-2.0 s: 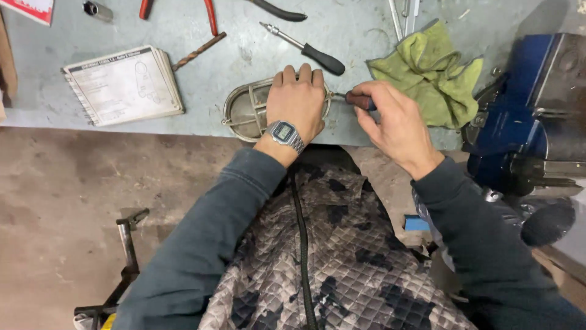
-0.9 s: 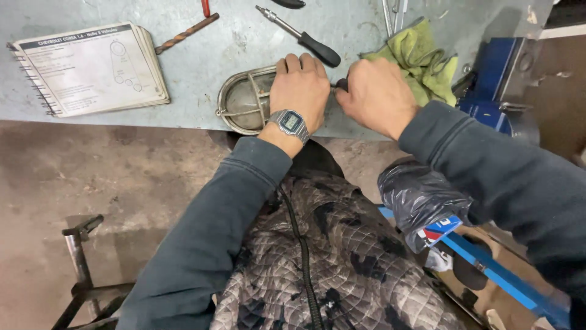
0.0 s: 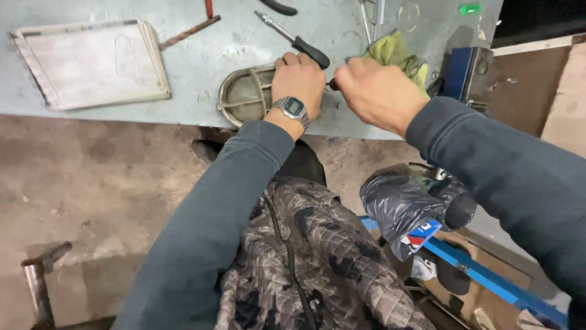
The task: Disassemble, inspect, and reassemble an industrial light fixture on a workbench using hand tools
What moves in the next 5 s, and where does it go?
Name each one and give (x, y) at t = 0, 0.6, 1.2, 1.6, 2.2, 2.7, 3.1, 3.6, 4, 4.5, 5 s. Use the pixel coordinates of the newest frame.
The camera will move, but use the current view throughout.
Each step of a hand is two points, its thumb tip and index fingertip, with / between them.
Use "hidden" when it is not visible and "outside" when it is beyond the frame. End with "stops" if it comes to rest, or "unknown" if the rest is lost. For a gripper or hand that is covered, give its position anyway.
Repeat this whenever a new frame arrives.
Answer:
oval caged light fixture: (268, 94) (267, 96) (267, 92) (278, 94) (260, 96) (257, 99) (257, 99) (261, 99) (254, 102) stops
stubby red and dark screwdriver: (334, 84) (339, 86) (345, 83) (339, 62) (324, 77) hidden hidden hidden (322, 91) (333, 95) (328, 91)
left hand: (312, 93)/(302, 68) (313, 97)/(307, 70) (321, 88)/(310, 69) (323, 79)/(314, 64) (310, 89)/(297, 81) (308, 87)/(289, 80) (309, 91)/(292, 74) (296, 117)/(309, 74) (299, 110)/(306, 70) stops
right hand: (341, 93)/(348, 83) (338, 94)/(342, 74) (345, 89)/(351, 75) (350, 71)/(353, 72) (337, 80)/(335, 71) (338, 79)/(335, 72) (334, 84)/(333, 77) (318, 100)/(334, 66) (325, 101)/(333, 68) (328, 94)/(352, 75) (324, 94)/(345, 82)

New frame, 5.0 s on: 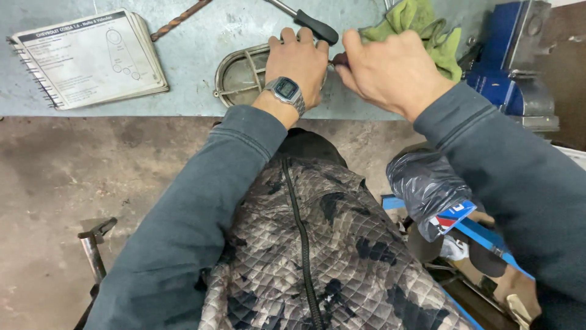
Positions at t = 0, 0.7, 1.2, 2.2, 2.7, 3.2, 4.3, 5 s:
stubby red and dark screwdriver: (342, 60) (344, 51) (381, 44) (290, 155) (235, 146) (236, 144) (205, 94) (214, 95)
left hand: (317, 87)/(320, 38) (317, 90)/(320, 41) (322, 101)/(326, 26) (244, 131)/(247, 129) (195, 120)/(206, 116) (211, 116)/(224, 115) (214, 91)/(211, 83) (221, 90)/(220, 86)
right hand: (337, 64)/(361, 49) (333, 55)/(365, 49) (376, 35)/(395, 60) (291, 167)/(298, 147) (237, 161)/(248, 143) (232, 151)/(247, 139) (205, 105)/(196, 86) (203, 108)/(234, 88)

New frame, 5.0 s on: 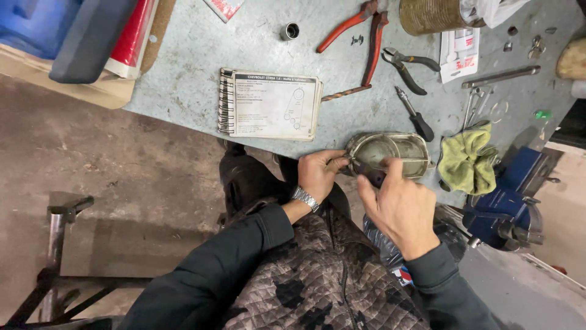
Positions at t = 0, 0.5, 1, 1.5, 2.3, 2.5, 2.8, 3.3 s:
right hand: (361, 182)/(388, 173) (364, 180)/(392, 184) (363, 186)/(385, 176) (365, 179)/(392, 183) (365, 179)/(389, 177) (364, 179)/(392, 177) (365, 175)/(393, 178) (365, 179)/(388, 186)

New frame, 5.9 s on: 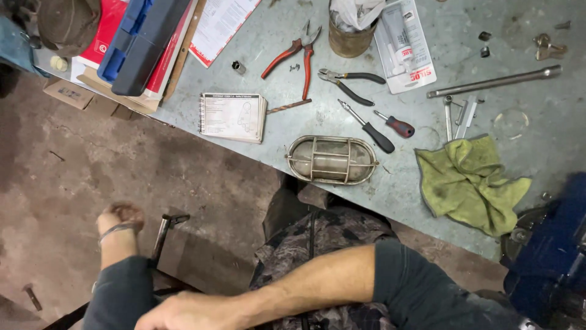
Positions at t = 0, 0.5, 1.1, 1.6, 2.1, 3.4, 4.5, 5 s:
left hand: (125, 205)/(130, 207) (195, 182)/(201, 181) (474, 258)/(476, 247) (392, 294)/(414, 286) (408, 303)/(424, 295) (300, 298)/(319, 301) unknown
right hand: outside (255, 166)/(265, 174) (464, 90)/(465, 90) (525, 118)/(519, 120) (481, 149)/(484, 147) (459, 224)/(454, 228) (325, 262)/(326, 263) (339, 257)/(342, 261)

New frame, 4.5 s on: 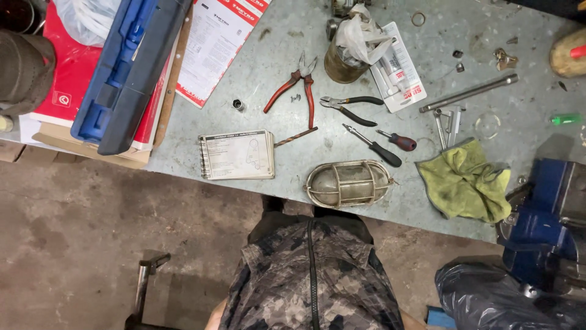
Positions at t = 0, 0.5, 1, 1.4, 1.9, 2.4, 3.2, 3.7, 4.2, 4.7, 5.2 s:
oval caged light fixture: (349, 183) (349, 183) (349, 183) (349, 183) (349, 183) (349, 183) (348, 182) (347, 182) (303, 235) (324, 210) (349, 197)
stubby red and dark screwdriver: (398, 140) (398, 140) (398, 140) (398, 140) (394, 137) (433, 153) (415, 174) (406, 184) hidden hidden hidden
long black-handled screwdriver: (372, 145) (372, 145) (372, 145) (372, 145) (372, 145) (423, 148) (419, 190) (399, 182) (372, 246) (387, 208) (411, 200)
right hand: (347, 282)/(346, 282) (358, 273)/(360, 276) (359, 321)/(362, 324) (395, 261)/(399, 268) (383, 159)/(403, 132) (430, 167)/(430, 156) (425, 200)/(432, 191) (401, 186)/(404, 184) (384, 260)/(374, 247) (385, 220)/(385, 213) (406, 209)/(411, 207)

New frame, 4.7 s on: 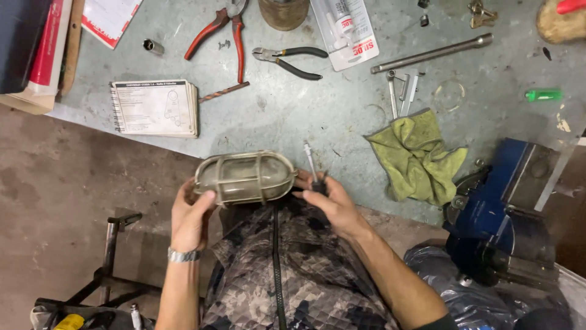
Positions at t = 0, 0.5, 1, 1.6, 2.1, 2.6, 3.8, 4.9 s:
oval caged light fixture: (245, 179) (276, 167) (280, 161) (282, 162) (278, 166) (278, 169) (284, 168) (277, 156)
long black-handled screwdriver: (317, 182) (348, 175) (353, 171) (358, 171) (358, 173) (360, 171) (365, 172) (351, 170)
left hand: (214, 193)/(197, 179) (259, 197)/(225, 154) (260, 191)/(227, 153) (259, 189)/(225, 159) (259, 197)/(224, 152) (259, 202)/(226, 153) (263, 204)/(232, 155) (250, 172)/(226, 151)
right hand: (299, 194)/(305, 186) (331, 184)/(339, 182) (335, 180)/(344, 178) (337, 181)/(348, 180) (338, 182)/(348, 180) (340, 182)/(348, 180) (347, 183)/(355, 181) (337, 182)/(343, 176)

